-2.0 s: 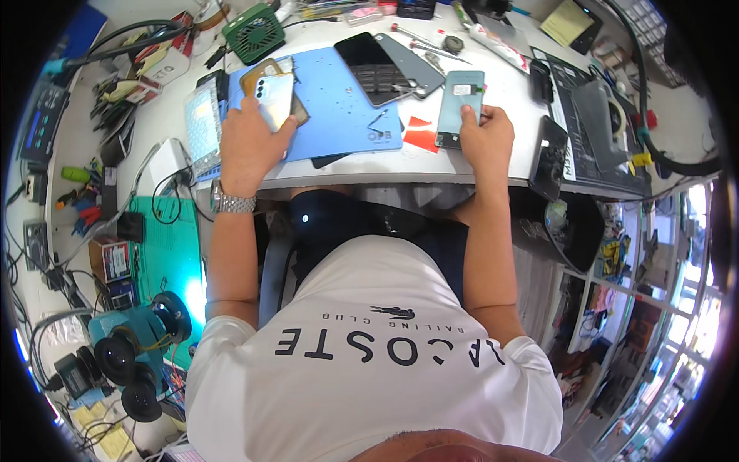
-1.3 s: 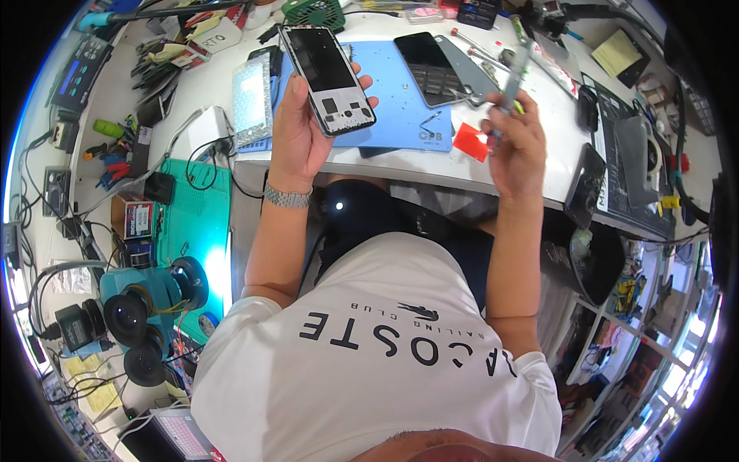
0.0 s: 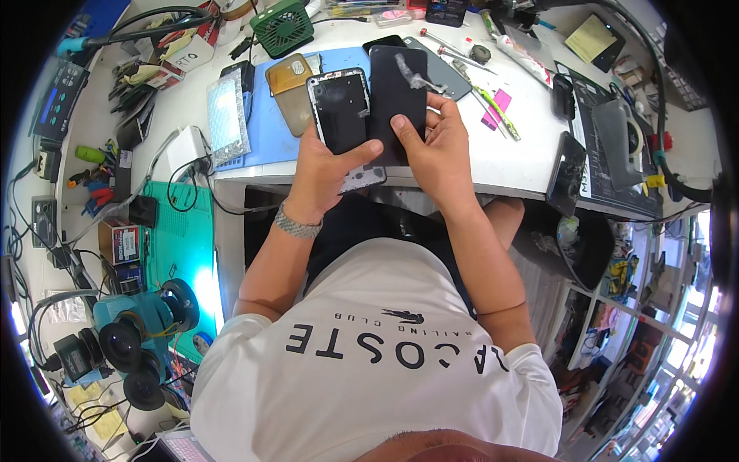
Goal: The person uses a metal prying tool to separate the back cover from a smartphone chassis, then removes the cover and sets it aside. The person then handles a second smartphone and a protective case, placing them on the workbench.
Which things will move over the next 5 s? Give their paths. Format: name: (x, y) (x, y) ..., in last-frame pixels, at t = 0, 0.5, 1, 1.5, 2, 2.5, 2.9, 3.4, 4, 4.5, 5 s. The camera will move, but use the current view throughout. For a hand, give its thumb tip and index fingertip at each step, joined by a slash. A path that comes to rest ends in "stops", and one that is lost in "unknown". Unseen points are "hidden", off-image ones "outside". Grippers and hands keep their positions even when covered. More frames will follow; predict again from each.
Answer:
iridescent silver smartphone body: (345, 127) (354, 140) (352, 139) (356, 133) (336, 141) (322, 139) (321, 125) (348, 122) (344, 122) (333, 126) (331, 126)
black replacement screen panel: (397, 104) (409, 132) (410, 128) (407, 118) (376, 182) (402, 147) (405, 114) (435, 97) (393, 110) (374, 114) (369, 117)
clear plastic film strip: (416, 76) (429, 88) (477, 82) hidden hidden hidden hidden hidden hidden hidden hidden
left hand: (381, 148)/(363, 110) (385, 168)/(370, 129) (384, 167)/(370, 129) (385, 170)/(370, 130) (368, 178)/(355, 138) (363, 167)/(339, 126) (367, 143)/(346, 110) (336, 147)/(360, 90) (354, 176)/(360, 101) (355, 174)/(361, 108) (359, 174)/(366, 111)
right hand: (393, 121)/(418, 96) (438, 94)/(449, 94) (490, 89)/(494, 80) (394, 150)/(394, 125) (383, 164)/(388, 159) (458, 86)/(470, 85) (459, 89)/(457, 98) (449, 99)/(432, 101) (402, 118)/(408, 123) (390, 135)/(407, 132) (388, 129)/(390, 123)

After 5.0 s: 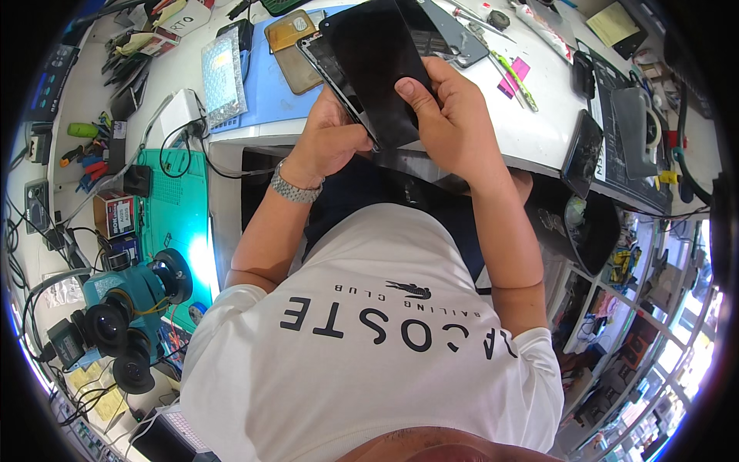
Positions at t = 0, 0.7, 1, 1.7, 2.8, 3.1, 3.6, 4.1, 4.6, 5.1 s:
iridescent silver smartphone body: (335, 81) (363, 96) (365, 99) (384, 109) (366, 91) (344, 118) (361, 135) (358, 106) (365, 88) (396, 186)
black replacement screen panel: (379, 72) (370, 87) (370, 92) (379, 106) (353, 115) (344, 118) (361, 135) (362, 106) (378, 121) (392, 134)
left hand: (365, 133)/(374, 67) (381, 152)/(389, 76) (380, 153)/(389, 76) (408, 166)/(389, 66) (387, 136)/(319, 55) (315, 170)/(359, 80) (301, 183)/(387, 106) (337, 137)/(358, 73) (301, 91)/(287, 67) (399, 139)/(427, 146)
right hand: (399, 86)/(402, 80) (394, 96)/(403, 70) (392, 102)/(402, 73) (395, 97)/(401, 95) (454, 67)/(446, 84) (433, 68)/(435, 64) (401, 92)/(403, 65) (394, 98)/(415, 54) (424, 107)/(426, 66) (435, 163)/(433, 134)

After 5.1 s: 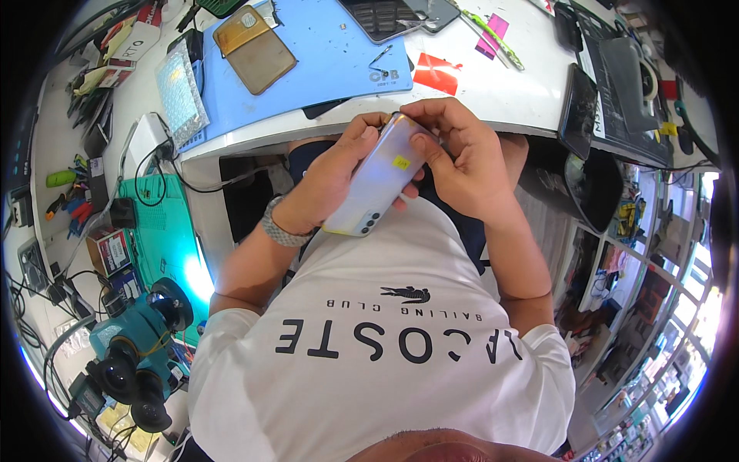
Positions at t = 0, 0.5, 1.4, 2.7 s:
iridescent silver smartphone body: (376, 176) (385, 180) (366, 185) (360, 186)
black replacement screen panel: (362, 119) (379, 128) (353, 138) (348, 136)
left hand: (371, 124)/(405, 125) (359, 133)/(389, 121) (336, 146)/(351, 124) (338, 153)/(343, 126)
right hand: (416, 143)/(409, 111) (410, 152)/(408, 122) (392, 154)/(381, 130) (389, 156)/(372, 137)

